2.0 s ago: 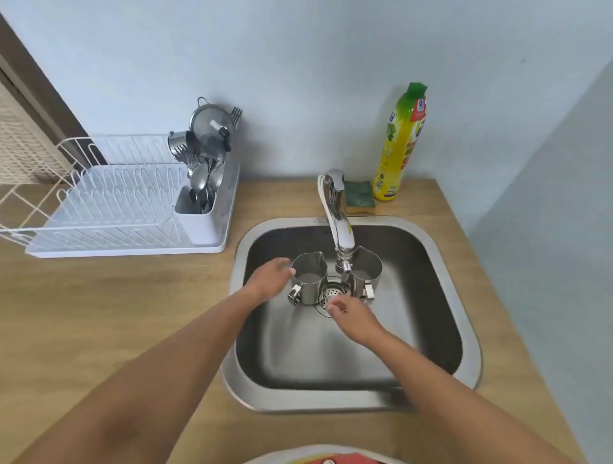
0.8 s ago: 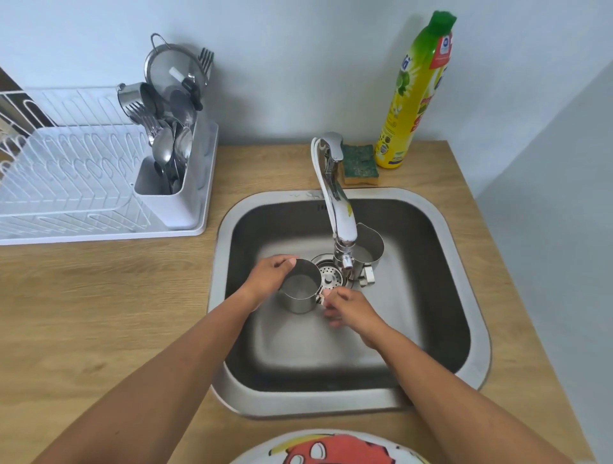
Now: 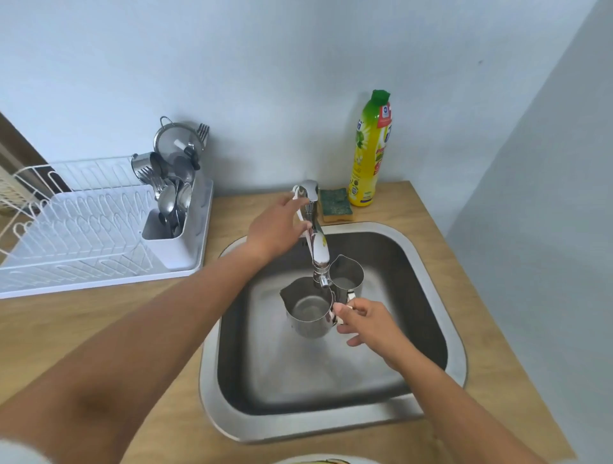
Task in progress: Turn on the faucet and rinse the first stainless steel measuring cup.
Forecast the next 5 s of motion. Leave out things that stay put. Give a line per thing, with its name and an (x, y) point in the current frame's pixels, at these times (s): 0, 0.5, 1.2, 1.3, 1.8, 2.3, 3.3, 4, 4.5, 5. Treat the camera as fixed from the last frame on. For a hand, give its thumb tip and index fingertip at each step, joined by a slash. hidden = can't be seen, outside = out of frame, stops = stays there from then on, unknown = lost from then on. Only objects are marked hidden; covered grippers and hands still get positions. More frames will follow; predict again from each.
stainless steel measuring cup: (309, 306) (311, 302) (314, 298) (315, 299) (315, 302) (321, 312) (332, 314) (320, 314) (316, 315) (315, 330)
left hand: (308, 222)/(306, 197) (312, 200)/(309, 194) (306, 196)/(308, 185) (296, 193)/(308, 184) (315, 195)/(313, 173) (303, 346)/(292, 285) (327, 331)/(315, 299) (311, 319)/(305, 294) (307, 311)/(303, 293) (304, 303)/(298, 322)
right hand: (334, 304)/(338, 318) (337, 300)/(341, 315) (340, 297)/(342, 312) (340, 297)/(343, 312) (339, 300)/(342, 315) (347, 310)/(353, 325) (357, 301)/(357, 311) (346, 303)/(347, 312) (346, 301)/(344, 310) (344, 307)/(346, 323)

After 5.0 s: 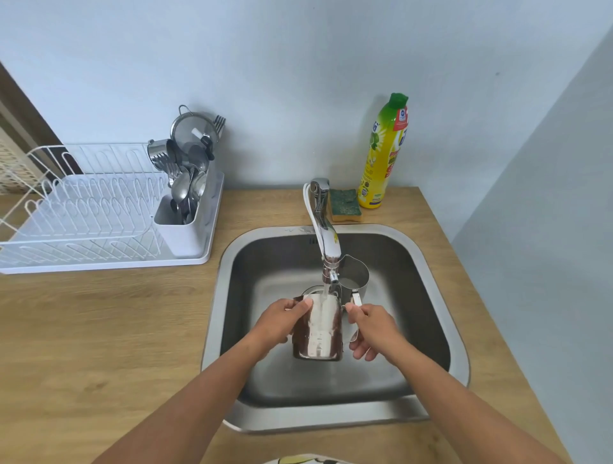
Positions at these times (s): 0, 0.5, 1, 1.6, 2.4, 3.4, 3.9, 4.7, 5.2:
stainless steel measuring cup: (319, 326) (321, 334) (326, 326) (326, 300) (324, 331) (314, 309) (318, 310) (318, 314) (316, 322)
left hand: (310, 298)/(303, 317) (302, 299)/(305, 329) (314, 315)/(312, 314) (320, 325)/(308, 290) (314, 325)/(299, 314) (311, 312)/(294, 288) (312, 311)/(298, 289) (310, 306)/(298, 290) (308, 297)/(300, 299)
right hand: (349, 305)/(350, 322) (349, 297)/(350, 317) (356, 295)/(352, 307) (362, 303)/(356, 303) (351, 298)/(350, 305) (354, 300)/(349, 305) (357, 302)/(351, 306) (358, 300)/(351, 302) (352, 299)/(349, 312)

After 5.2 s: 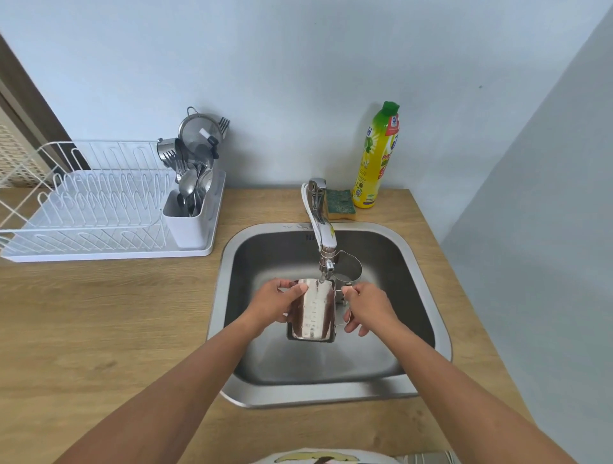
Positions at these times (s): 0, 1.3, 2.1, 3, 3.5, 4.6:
stainless steel measuring cup: (312, 310) (320, 318) (323, 275) (323, 310) (328, 275) (316, 303)
left hand: (306, 286)/(298, 289) (310, 299)/(303, 300) (318, 302)/(303, 269) (314, 292)/(305, 286) (324, 300)/(305, 269) (314, 299)/(298, 282)
right hand: (346, 288)/(343, 301) (344, 289)/(345, 302) (353, 280)/(349, 285) (353, 282)/(349, 293) (364, 277)/(361, 285) (351, 287)/(346, 292)

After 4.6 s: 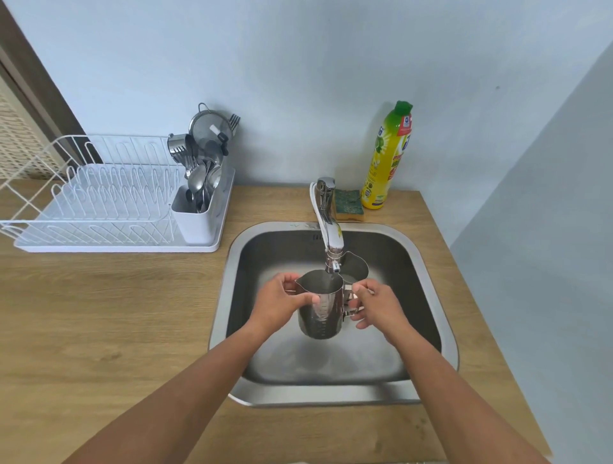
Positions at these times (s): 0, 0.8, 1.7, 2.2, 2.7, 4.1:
stainless steel measuring cup: (321, 303) (319, 304) (317, 317) (320, 314) (326, 316) (301, 339)
left hand: (319, 299)/(303, 281) (312, 292)/(303, 279) (308, 281)/(301, 299) (308, 284)/(302, 301) (314, 314)/(311, 303) (302, 298)/(293, 329)
right hand: (356, 288)/(351, 293) (354, 287)/(349, 293) (347, 294)/(350, 310) (348, 288)/(349, 307) (350, 291)/(351, 297) (332, 319)/(330, 336)

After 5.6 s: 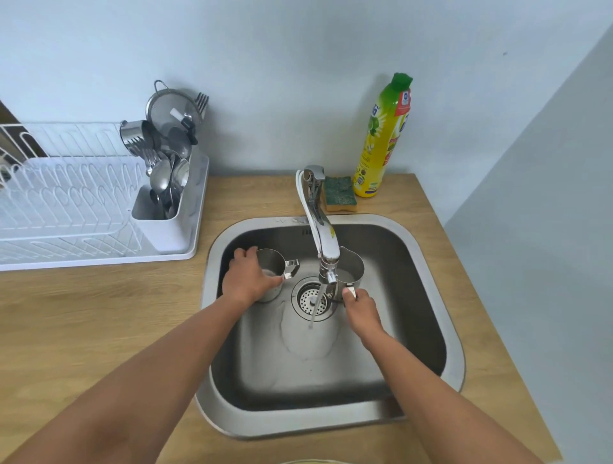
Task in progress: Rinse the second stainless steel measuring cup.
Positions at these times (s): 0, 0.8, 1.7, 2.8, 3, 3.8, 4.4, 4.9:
stainless steel measuring cup: (270, 273) (265, 287) stops
stainless steel measuring cup: (348, 273) (329, 308) (326, 299) (349, 308) (339, 289) (315, 325) (313, 322) (313, 332)
left hand: (285, 279)/(254, 247) (299, 314)/(299, 275) (315, 315)/(314, 268) (335, 331)/(335, 303) (330, 319)/(324, 278) (313, 338)/(295, 308) (310, 336)/(293, 306) (307, 309)/(294, 312)
right hand: (347, 289)/(349, 295) (353, 315)/(346, 325) (354, 307)/(344, 309) (378, 298)/(379, 307) (373, 296)/(370, 306) (348, 307)/(346, 314) stops

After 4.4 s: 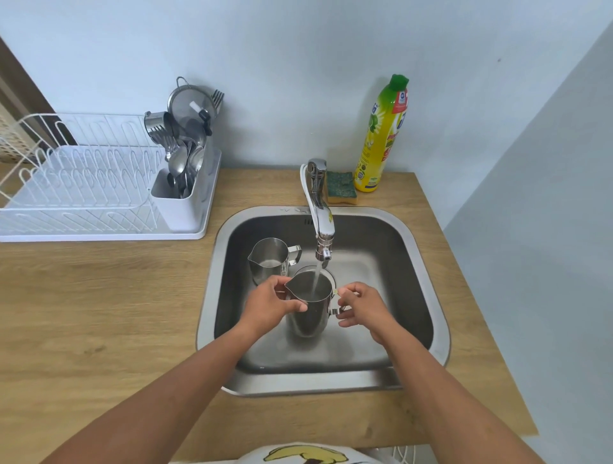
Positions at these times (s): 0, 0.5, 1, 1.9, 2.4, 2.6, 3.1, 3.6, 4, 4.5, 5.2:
stainless steel measuring cup: (310, 301) (310, 310) (311, 320) (332, 294) (322, 267) (318, 264) (292, 298) (338, 304) (320, 271) (297, 290) (315, 293)
left hand: (307, 312)/(293, 286) (305, 288)/(294, 291) (303, 284)/(295, 306) (315, 311)/(311, 285) (316, 289)/(305, 253) (312, 285)/(302, 245) (304, 281)/(281, 262) (321, 312)/(306, 292) (314, 294)/(300, 259) (305, 284)/(282, 259) (312, 311)/(295, 281)
right hand: (339, 292)/(338, 297) (340, 291)/(341, 297) (338, 302)/(342, 316) (346, 277)/(348, 284) (353, 275)/(350, 279) (342, 275)/(339, 277) (325, 284)/(319, 292) (357, 280)/(362, 287) (352, 276)/(352, 282) (332, 277)/(329, 284) (347, 288)/(345, 292)

